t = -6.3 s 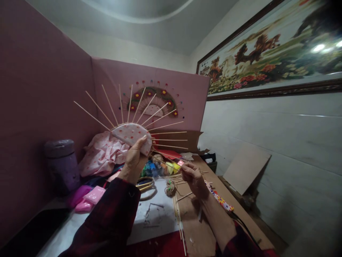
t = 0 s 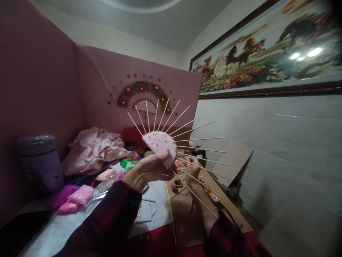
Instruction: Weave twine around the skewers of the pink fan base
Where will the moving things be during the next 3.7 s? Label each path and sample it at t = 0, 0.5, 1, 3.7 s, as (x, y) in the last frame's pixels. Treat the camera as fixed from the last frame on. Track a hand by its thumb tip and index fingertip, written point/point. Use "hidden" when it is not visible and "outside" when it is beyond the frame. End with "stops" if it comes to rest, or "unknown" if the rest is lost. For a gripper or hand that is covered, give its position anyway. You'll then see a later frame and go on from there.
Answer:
pink semicircular fan base with skewers: (161, 146) (159, 145) (148, 142) (154, 144)
left hand: (171, 150)/(175, 159) (170, 154)/(172, 155) (157, 147)/(158, 148) (158, 149)/(158, 149)

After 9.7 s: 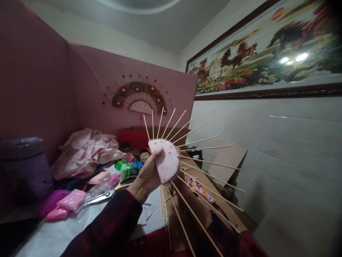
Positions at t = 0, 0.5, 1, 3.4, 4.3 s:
pink semicircular fan base with skewers: (165, 159) (157, 151) (160, 155) (169, 173) (170, 173)
left hand: (164, 150)/(172, 150) (156, 147)/(162, 144) (164, 157)/(164, 153) (152, 182)/(155, 180) (152, 183)/(155, 181)

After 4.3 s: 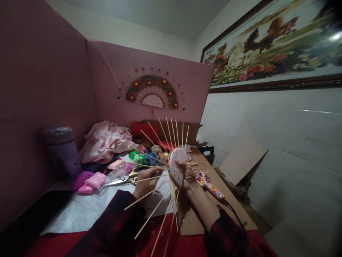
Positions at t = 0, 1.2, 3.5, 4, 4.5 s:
left hand: (161, 173)/(164, 171) (135, 152)/(131, 159) (159, 171)/(157, 157) (158, 183)/(165, 167) (169, 173)/(170, 169)
right hand: (180, 155)/(174, 153) (180, 158)/(178, 153) (189, 152)/(183, 150) (187, 152)/(181, 150) (186, 153)/(181, 151)

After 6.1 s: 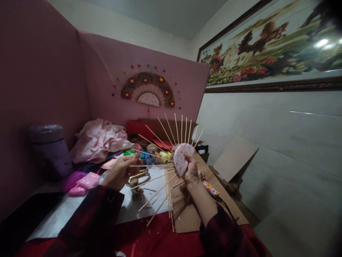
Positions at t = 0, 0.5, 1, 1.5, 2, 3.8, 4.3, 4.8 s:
pink semicircular fan base with skewers: (183, 158) (185, 158) (186, 157) (188, 157) (183, 159) hidden (178, 159) (173, 160)
small ball of twine: (137, 193) (137, 194) (137, 194) (140, 190) (142, 187) hidden hidden hidden
left hand: (141, 155)/(140, 165) (136, 154)/(134, 161) (139, 158)/(140, 165) (160, 184)/(158, 186) (171, 198)/(172, 201) (162, 176)/(165, 177) (163, 174)/(165, 170) (162, 171)/(162, 172)

